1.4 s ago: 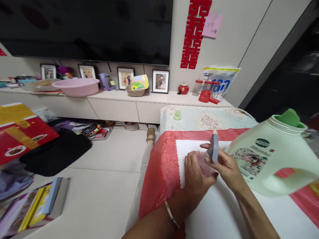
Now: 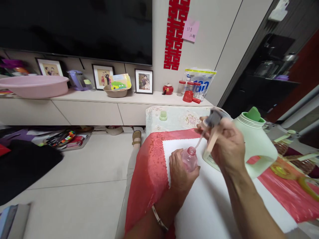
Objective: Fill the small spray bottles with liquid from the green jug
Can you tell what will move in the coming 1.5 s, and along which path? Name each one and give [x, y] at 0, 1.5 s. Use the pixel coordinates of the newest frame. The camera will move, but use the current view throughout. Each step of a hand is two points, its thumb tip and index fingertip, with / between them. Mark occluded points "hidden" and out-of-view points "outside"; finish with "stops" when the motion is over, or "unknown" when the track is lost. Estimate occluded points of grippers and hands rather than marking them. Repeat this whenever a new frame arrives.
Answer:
gray and pink spray trigger head: [213, 121] [173, 142]
right hand: [208, 129]/[213, 113] [276, 153]/[276, 145]

